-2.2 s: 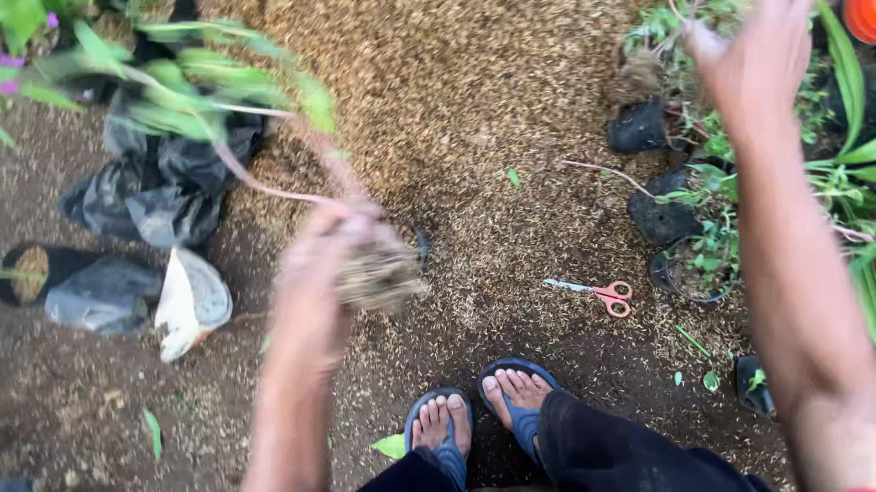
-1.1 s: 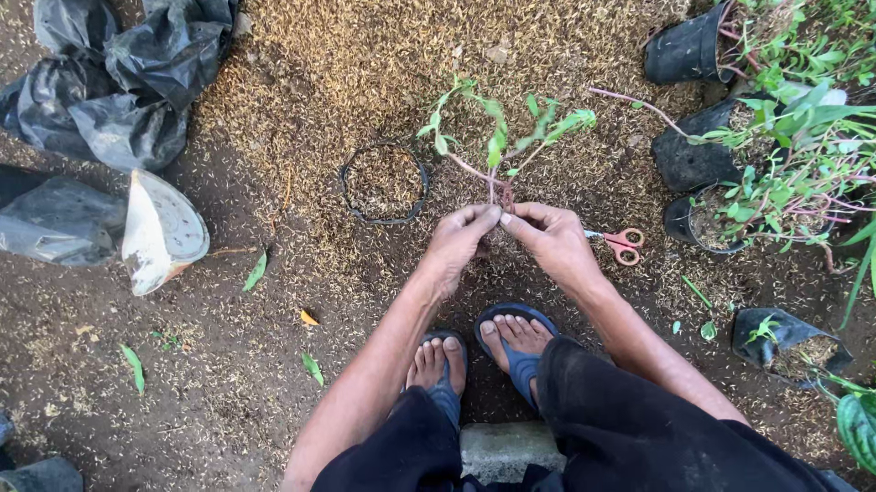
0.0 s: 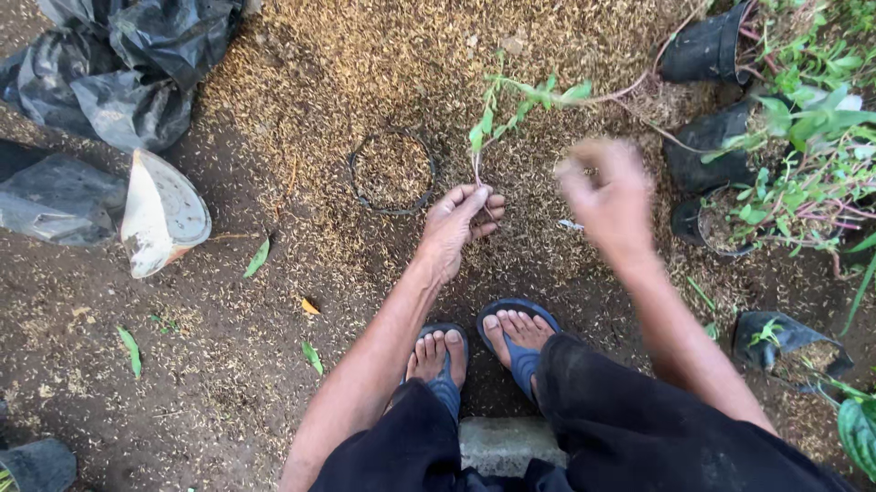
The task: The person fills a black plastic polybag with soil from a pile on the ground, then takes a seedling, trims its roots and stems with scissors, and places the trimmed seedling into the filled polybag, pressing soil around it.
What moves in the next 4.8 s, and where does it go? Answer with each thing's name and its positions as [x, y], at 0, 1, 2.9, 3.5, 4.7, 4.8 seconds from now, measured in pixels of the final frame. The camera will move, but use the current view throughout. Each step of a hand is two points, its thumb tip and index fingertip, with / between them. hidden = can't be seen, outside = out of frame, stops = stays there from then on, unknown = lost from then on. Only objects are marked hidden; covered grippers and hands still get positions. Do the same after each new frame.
pink-handled scissors: [571, 225] [571, 225] [613, 218] [617, 209] [534, 206] [530, 195]
bunch of pink-stemmed seedlings: [478, 167] [491, 190] hidden [186, 2] [479, 167] [476, 171]
right hand: [561, 174]/[578, 154] [518, 218]/[521, 211] [637, 234]/[636, 222] [625, 226]/[631, 208] [553, 231]/[531, 213] [552, 220]/[530, 205]

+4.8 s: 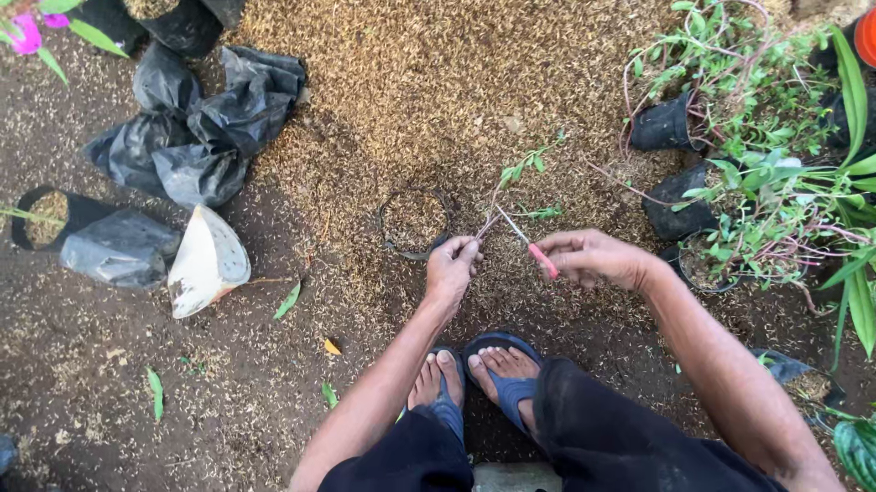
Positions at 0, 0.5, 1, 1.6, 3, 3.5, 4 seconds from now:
pink-handled scissors: [531, 246] [530, 253] [526, 261] [534, 280] [564, 280] [550, 296] [527, 286]
bunch of pink-stemmed seedlings: [483, 228] [486, 246] [484, 254] [477, 254] [504, 230] [495, 237] [489, 245]
left hand: [475, 245]/[482, 243] [475, 260]/[478, 254] [472, 265]/[474, 256] [467, 267]/[469, 260] [507, 243]/[498, 243] [494, 251]/[497, 251] [492, 258]/[487, 253]
right hand: [551, 266]/[531, 255] [554, 265]/[535, 261] [549, 274]/[531, 270] [552, 298]/[539, 291] [566, 308]/[562, 294] [555, 323]/[549, 305] [536, 315]/[531, 294]

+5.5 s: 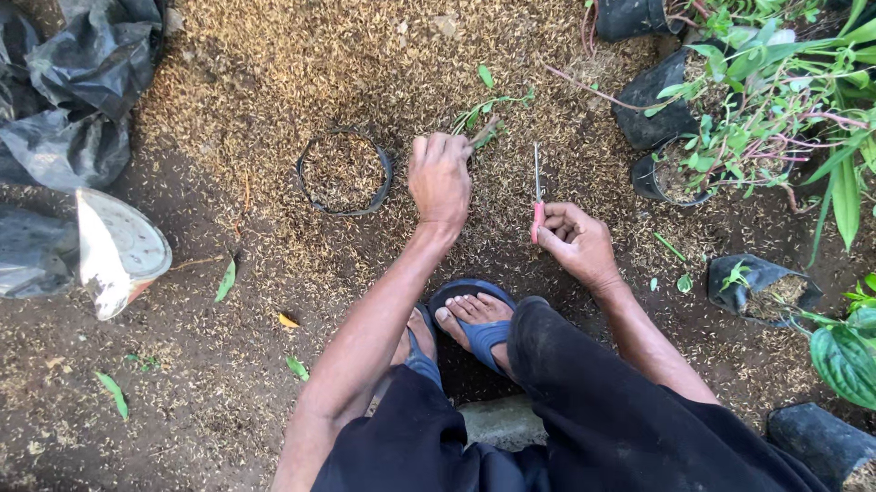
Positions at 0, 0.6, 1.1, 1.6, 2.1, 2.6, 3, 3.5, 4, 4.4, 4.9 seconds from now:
pink-handled scissors: [538, 202] [505, 203] [512, 215] [491, 213] [479, 206] [476, 211] [572, 99] [648, 72] [533, 119] [510, 121] [495, 125]
bunch of pink-stemmed seedlings: [474, 142] [429, 150] [446, 146] [434, 167] [427, 171] [422, 174] [427, 195] [427, 201] [432, 168] [440, 180] [445, 178]
seedling with long thin pink stem: [600, 93] [600, 93] [600, 93] [600, 93] [600, 93] [600, 93] [600, 93] [584, 94] [455, 170] [440, 176] [445, 158]
left hand: [467, 144]/[463, 143] [430, 163]/[425, 160] [446, 157]/[438, 159] [436, 181]/[437, 184] [425, 187]/[423, 188] [419, 192]/[420, 195] [429, 212]/[433, 212] [429, 217]/[433, 215] [430, 184]/[440, 181] [438, 195]/[448, 197] [448, 203]/[454, 196]
right hand: [539, 231]/[540, 213] [511, 234]/[507, 218] [518, 243]/[514, 228] [506, 241]/[493, 224] [496, 233]/[483, 219] [492, 233]/[480, 220] [560, 126]/[580, 105] [602, 95]/[632, 68] [514, 158]/[521, 115] [494, 162]/[495, 119] [490, 175]/[486, 139]

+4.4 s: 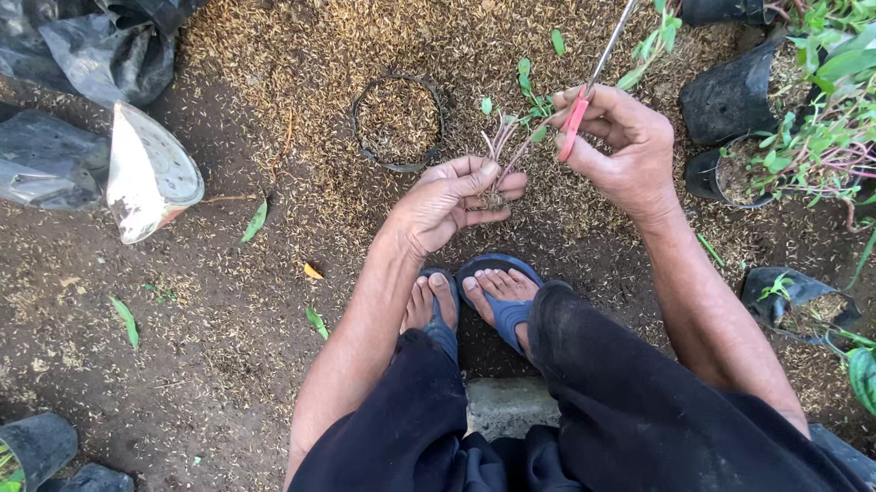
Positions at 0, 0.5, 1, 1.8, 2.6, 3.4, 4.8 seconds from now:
pink-handled scissors: [586, 96] [565, 100] [518, 200] [515, 198] [575, 172] [568, 181] [555, 181]
bunch of pink-stemmed seedlings: [495, 150] [493, 152] [472, 155] [467, 163] [501, 126] [503, 153] [494, 160]
seedling with long thin pink stem: [538, 134] [527, 122] [506, 121] [513, 134] hidden hidden hidden
left hand: [492, 166]/[500, 170] [492, 178]/[498, 172] [473, 173]/[477, 165] [460, 178]/[460, 170] [499, 145]/[501, 142] [501, 166]/[504, 169] [489, 173]/[496, 176]
right hand: [560, 138]/[569, 92] [548, 152]/[549, 115] [530, 231]/[518, 216] [526, 225]/[514, 216] [581, 200]/[566, 196] [570, 206]/[554, 201] [560, 205]/[545, 203]

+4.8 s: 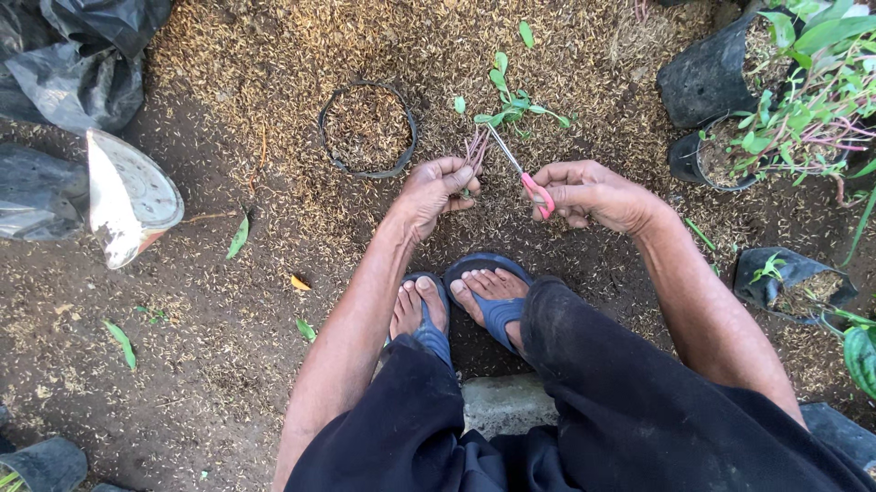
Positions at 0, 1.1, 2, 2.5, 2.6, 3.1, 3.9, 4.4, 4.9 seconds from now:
pink-handled scissors: [524, 176] [537, 165] [600, 165] [590, 169] stops
bunch of pink-stemmed seedlings: [475, 154] [468, 157] [448, 167] [440, 175] [442, 177] [456, 156] [467, 140] [437, 119] [460, 138]
seedling with curved pink stem: outside outside outside outside outside [591, 59] [494, 79] [446, 62] [479, 81]
left hand: [471, 169]/[478, 170] [466, 172]/[478, 167] [455, 182]/[463, 176] [456, 180]/[452, 182] [463, 183]/[456, 188] [492, 161]/[482, 152] [498, 138]/[498, 145] [482, 117]/[481, 124] [497, 137]/[494, 137]
right hand: [542, 197]/[528, 195] [540, 188]/[555, 182] [584, 188]/[608, 181] [616, 116]/[619, 119] [639, 49]/[648, 49] [577, 130]/[579, 116] [502, 171]/[515, 145] [595, 162]/[600, 143] [508, 186]/[510, 167]

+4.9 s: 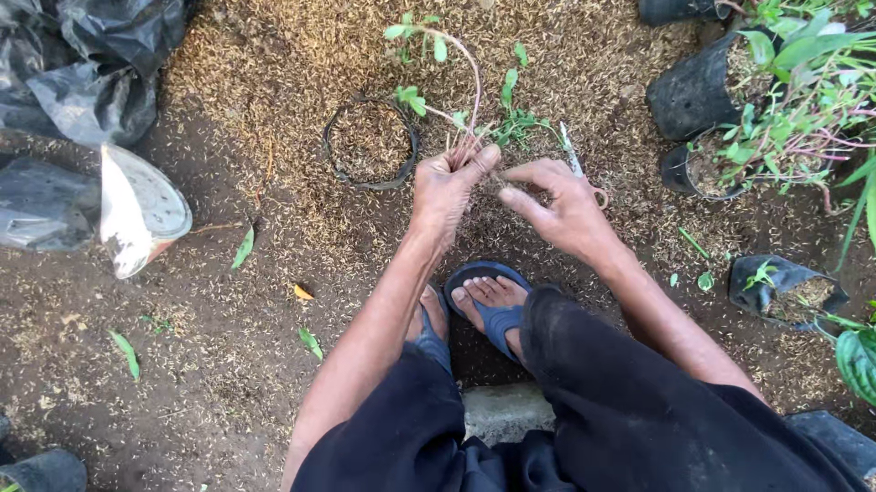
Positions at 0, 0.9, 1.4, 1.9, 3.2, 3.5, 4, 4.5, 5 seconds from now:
pink-handled scissors: [574, 164] [574, 164] [574, 164] [574, 164] [563, 196] [520, 225] [511, 212] [509, 204] [504, 207]
bunch of pink-stemmed seedlings: [458, 152] [461, 155] [467, 166] [471, 168] [452, 174] [458, 176] [454, 177] [451, 184] [451, 187]
seedling with curved pink stem: [476, 98] [511, 118] [501, 134] [505, 134] [482, 144] [485, 145] [481, 146] stops
left hand: [494, 151]/[491, 151] [466, 163]/[482, 171] [469, 176]/[486, 176] [478, 181]/[493, 175] [451, 186]/[460, 199] [454, 189]/[462, 203] [451, 191]/[459, 205] [448, 196]/[455, 211] [448, 201]/[455, 217]
right hand: [506, 197]/[507, 179] [514, 160]/[511, 162] [490, 189]/[491, 186] [486, 194]/[488, 187] [568, 227]/[566, 216] [543, 244]/[522, 235] [534, 236]/[517, 223] [534, 222]/[516, 222] [529, 225]/[511, 224]

